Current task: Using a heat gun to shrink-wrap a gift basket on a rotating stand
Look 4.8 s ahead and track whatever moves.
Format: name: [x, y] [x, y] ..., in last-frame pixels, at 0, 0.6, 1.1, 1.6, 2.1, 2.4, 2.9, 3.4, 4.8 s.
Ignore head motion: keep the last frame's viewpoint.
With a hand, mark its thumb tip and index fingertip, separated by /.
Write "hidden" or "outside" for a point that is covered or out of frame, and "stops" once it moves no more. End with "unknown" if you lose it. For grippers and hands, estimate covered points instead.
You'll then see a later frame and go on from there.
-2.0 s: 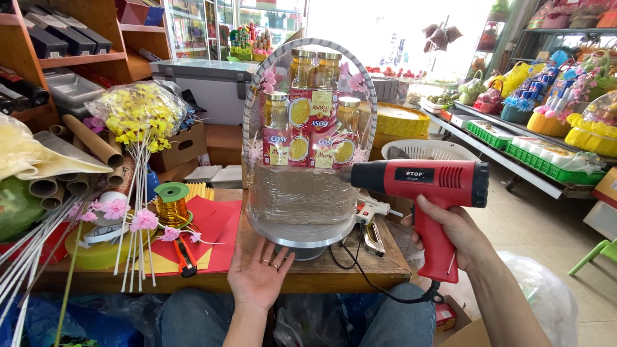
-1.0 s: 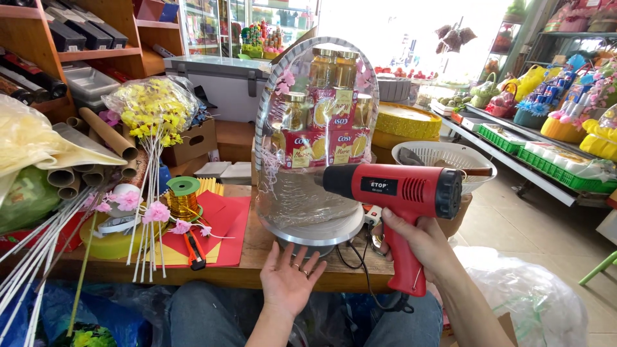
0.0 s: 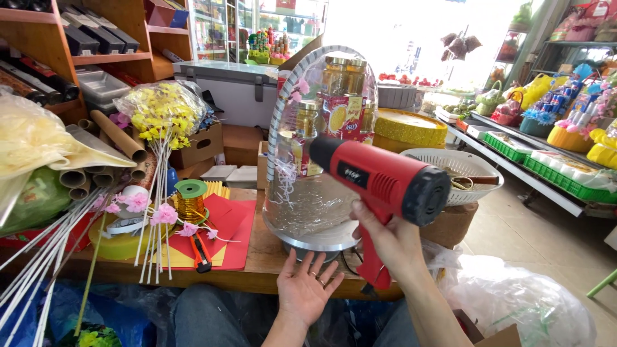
red and black heat gun: [376, 183] [387, 161] [418, 139] [435, 116] [440, 121] [439, 134] [446, 143] [446, 120] outside
left hand: [294, 251]/[316, 247] [294, 251]/[313, 251] [291, 249]/[312, 248] [290, 249]/[312, 248] [289, 249]/[312, 249] [289, 250]/[312, 249] [288, 249]/[312, 249] [289, 249]/[311, 249] [281, 249]/[303, 249]
right hand: [356, 206]/[359, 202] [359, 178]/[363, 175] [389, 154]/[395, 151] [405, 135]/[406, 131] [412, 140]/[410, 136] [413, 151]/[410, 153] [423, 156]/[421, 156] [421, 137]/[424, 133] [397, 7]/[402, 8]

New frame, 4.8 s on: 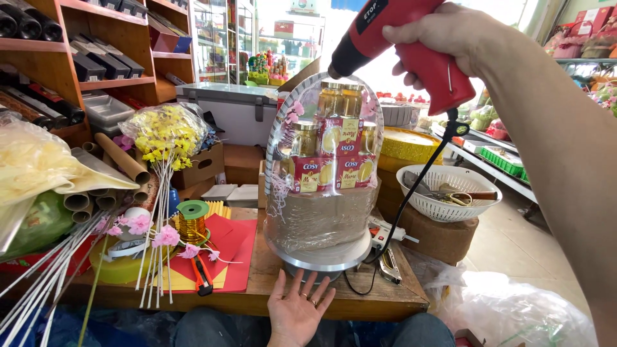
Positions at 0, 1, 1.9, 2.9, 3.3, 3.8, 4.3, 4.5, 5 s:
red and black heat gun: [400, 24] [441, 30] [470, 54] [475, 83] [479, 86] [423, 37] [383, 38] [393, 68] [400, 56]
right hand: [388, 38]/[393, 37] [427, 46]/[434, 44] [455, 63]/[451, 77] [458, 96]/[456, 107] [463, 98]/[462, 112] [406, 52]/[413, 53] [368, 57]/[379, 57] [379, 95]/[385, 89] [385, 83]/[389, 77]

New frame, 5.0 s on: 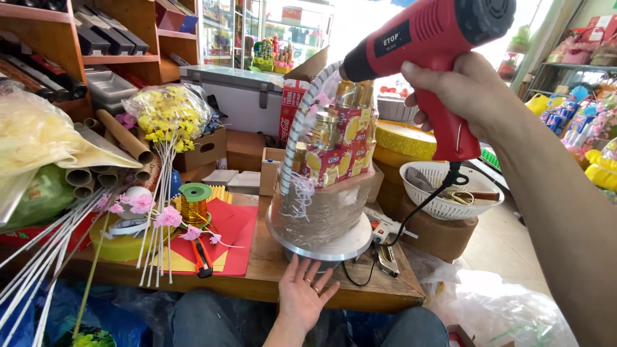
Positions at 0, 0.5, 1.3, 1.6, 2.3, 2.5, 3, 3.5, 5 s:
red and black heat gun: [424, 46] [432, 40] [414, 85] [417, 79] [419, 129] [438, 129] [456, 93] [460, 101] [388, 302]
right hand: [407, 74]/[409, 68] [412, 70]/[413, 71] [401, 117]/[397, 106] [396, 114]/[392, 105] [404, 160]/[404, 162] [421, 156]/[418, 154] [431, 120]/[435, 112] [440, 123]/[437, 128] [371, 320]/[368, 319]

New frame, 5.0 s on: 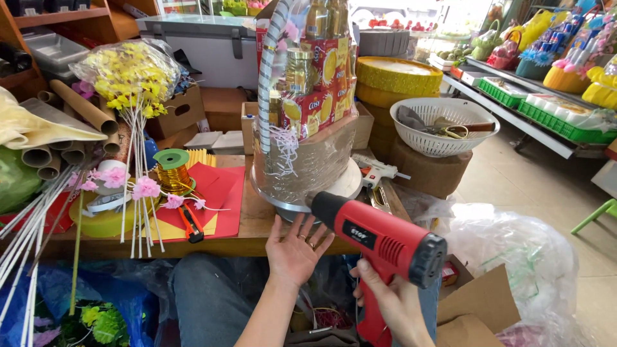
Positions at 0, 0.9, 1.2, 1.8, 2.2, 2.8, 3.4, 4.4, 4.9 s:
red and black heat gun: [378, 246] [417, 244] [422, 257] [417, 254] [417, 249] [411, 244] [408, 248] [414, 258] [418, 258]
plastic-wrapped gift basket: [306, 104] [302, 115] [306, 116] [309, 117] [306, 115] [305, 113] [302, 114] [308, 115] [312, 114]
right hand: [362, 265]/[359, 264] [405, 258]/[396, 264] [411, 267]/[396, 278] [407, 265]/[395, 275] [406, 260]/[394, 271] [401, 256]/[389, 265] [398, 259]/[387, 263] [403, 268]/[392, 272] [403, 269]/[392, 266]

